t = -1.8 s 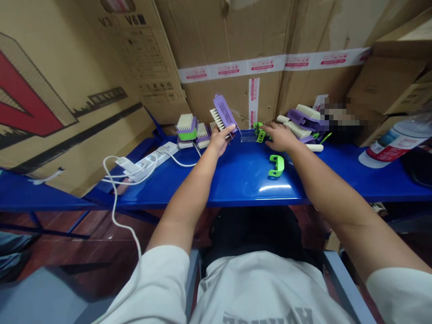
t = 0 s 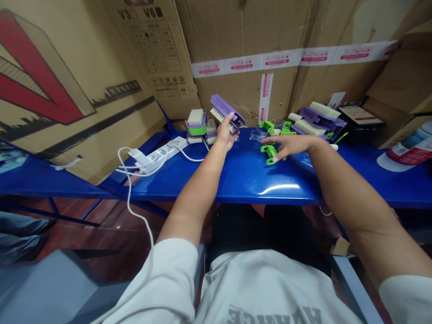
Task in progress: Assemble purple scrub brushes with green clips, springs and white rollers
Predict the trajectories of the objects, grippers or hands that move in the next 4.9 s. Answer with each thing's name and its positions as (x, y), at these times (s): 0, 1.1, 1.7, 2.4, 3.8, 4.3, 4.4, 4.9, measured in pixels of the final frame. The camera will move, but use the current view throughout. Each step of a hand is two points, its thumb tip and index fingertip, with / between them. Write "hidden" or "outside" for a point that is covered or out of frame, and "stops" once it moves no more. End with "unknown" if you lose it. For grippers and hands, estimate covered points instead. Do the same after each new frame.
purple scrub brush with white bristles: (226, 112) (243, 115) (245, 116) (247, 115) (253, 120) (259, 122) (261, 126) (262, 125)
green U-shaped clip: (271, 154) (261, 137) (262, 137) (262, 136) (274, 126) (281, 121) (281, 126) (285, 124)
left hand: (232, 108)/(233, 117) (255, 125)/(250, 120) (258, 129)/(251, 125) (258, 132)/(251, 124) (244, 112)/(240, 117) (256, 135)/(246, 113) (256, 137)/(251, 118) (259, 134)/(248, 112)
right hand: (268, 161)/(258, 148) (256, 142)/(258, 130) (256, 142)/(258, 129) (254, 143)/(257, 128) (257, 140)/(266, 116) (269, 113)/(267, 112) (275, 109)/(267, 118) (265, 129)/(276, 116)

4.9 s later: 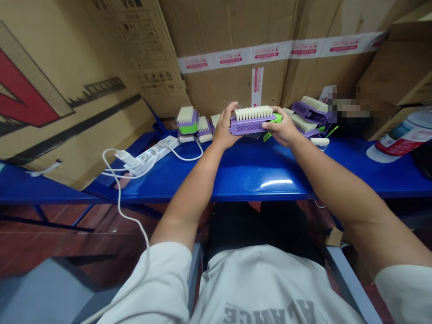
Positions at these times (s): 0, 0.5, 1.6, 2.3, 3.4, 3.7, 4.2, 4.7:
green U-shaped clip: (277, 119) (273, 125) (272, 127) stops
left hand: (251, 130)/(239, 107) (248, 132)/(243, 118) (247, 135)/(247, 119) stops
right hand: (256, 125)/(268, 111) (266, 108)/(267, 114) (268, 112)/(266, 114) stops

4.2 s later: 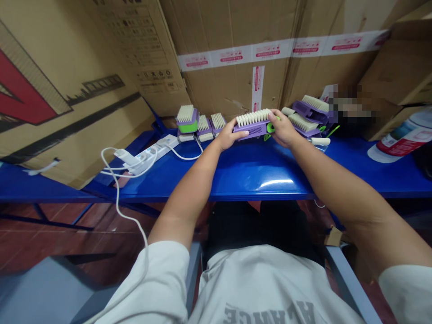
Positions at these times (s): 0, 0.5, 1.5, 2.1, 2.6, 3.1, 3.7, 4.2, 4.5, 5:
right hand: (267, 112)/(265, 115) (267, 112)/(265, 115) (266, 113)/(264, 115) (266, 113)/(264, 116) (264, 115)/(262, 115) (264, 115)/(262, 116) (264, 116)/(262, 116) (265, 114)/(263, 113) (269, 109)/(266, 110) (272, 97)/(259, 111)

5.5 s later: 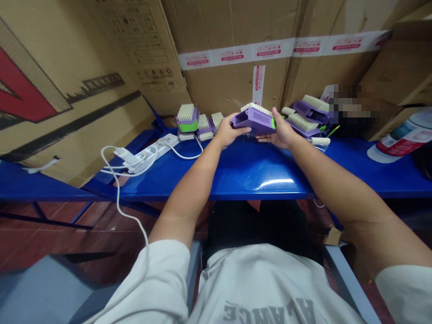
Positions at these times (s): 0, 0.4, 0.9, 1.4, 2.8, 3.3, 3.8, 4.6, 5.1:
purple scrub brush with white bristles: (254, 119) (251, 116) (248, 113) (256, 112) (244, 112) (240, 109) (241, 111) (242, 115) (238, 113)
green U-shaped clip: (273, 123) (270, 121) (267, 117) hidden hidden hidden hidden hidden hidden
green plate with metal springs: hidden hidden hidden hidden hidden (271, 128) (270, 131) (280, 110) (280, 103)
left hand: (252, 132)/(246, 117) (247, 120)/(239, 120) (245, 117)/(237, 116) (252, 130)/(244, 122) (255, 132)/(242, 106) (251, 128)/(235, 102) (249, 128)/(237, 102) (244, 132)/(237, 105) (237, 128)/(233, 104)
right hand: (270, 103)/(255, 121) (265, 104)/(252, 127) (259, 108)/(257, 114) (269, 101)/(257, 115) (260, 107)/(260, 121) (264, 135)/(272, 129) (261, 140)/(269, 131) (273, 116)/(279, 102) (272, 117)/(280, 89)

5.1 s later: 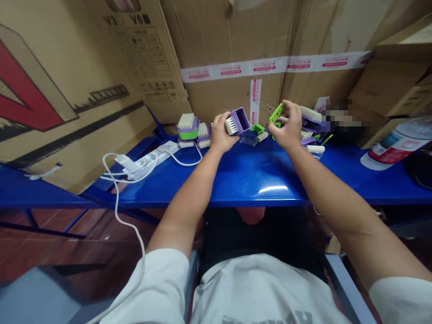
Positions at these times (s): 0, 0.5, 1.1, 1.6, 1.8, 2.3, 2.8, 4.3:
purple scrub brush with white bristles: (236, 122) (236, 124) (238, 123) (240, 125) (240, 126) (243, 127) stops
green plate with metal springs: (276, 113) (269, 117) (279, 108) (283, 112) (282, 116) (281, 122) (290, 119) (298, 105)
left hand: (235, 136)/(231, 114) (237, 134)/(233, 114) (239, 138)/(233, 115) (239, 140)/(235, 117) (238, 142)/(235, 117) (240, 143)/(237, 118) (243, 144)/(240, 120) (244, 144)/(240, 122)
right hand: (269, 126)/(276, 101) (261, 130)/(264, 101) (268, 112)/(270, 102) (276, 106)/(271, 110) (275, 106)/(274, 110) (276, 106)/(282, 117) (308, 97)/(287, 112) (304, 93)/(299, 107)

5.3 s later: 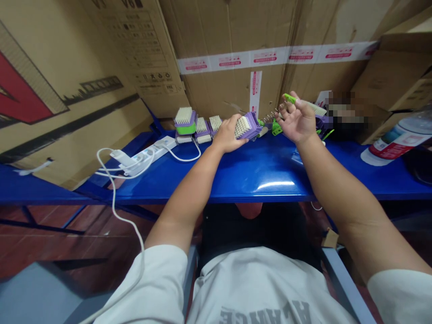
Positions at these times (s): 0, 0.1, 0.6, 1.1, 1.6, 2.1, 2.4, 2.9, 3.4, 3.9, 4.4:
purple scrub brush with white bristles: (246, 127) (247, 128) (247, 128) (247, 129) (247, 129) (247, 130) (247, 132) (232, 111) (235, 117) (236, 119) (237, 120)
green plate with metal springs: (290, 99) (289, 99) (286, 100) (281, 106) (273, 113) (274, 123) (277, 123) (285, 109) (281, 115) (277, 119) (274, 120)
left hand: (244, 142)/(243, 118) (243, 143)/(244, 119) (243, 143)/(245, 119) (244, 143)/(245, 119) (244, 143)/(245, 120) (243, 144)/(246, 120) (242, 146)/(247, 123) (237, 124)/(226, 98) (236, 130)/(235, 105) (235, 131)/(238, 108) (235, 132)/(240, 110)
right hand: (290, 96)/(293, 96) (289, 97)/(292, 95) (286, 105)/(287, 95) (281, 114)/(282, 95) (271, 122)/(272, 101) (271, 135)/(269, 116) (275, 137)/(273, 117) (274, 126)/(281, 101) (272, 130)/(277, 106) (271, 132)/(273, 110) (271, 133)/(270, 111)

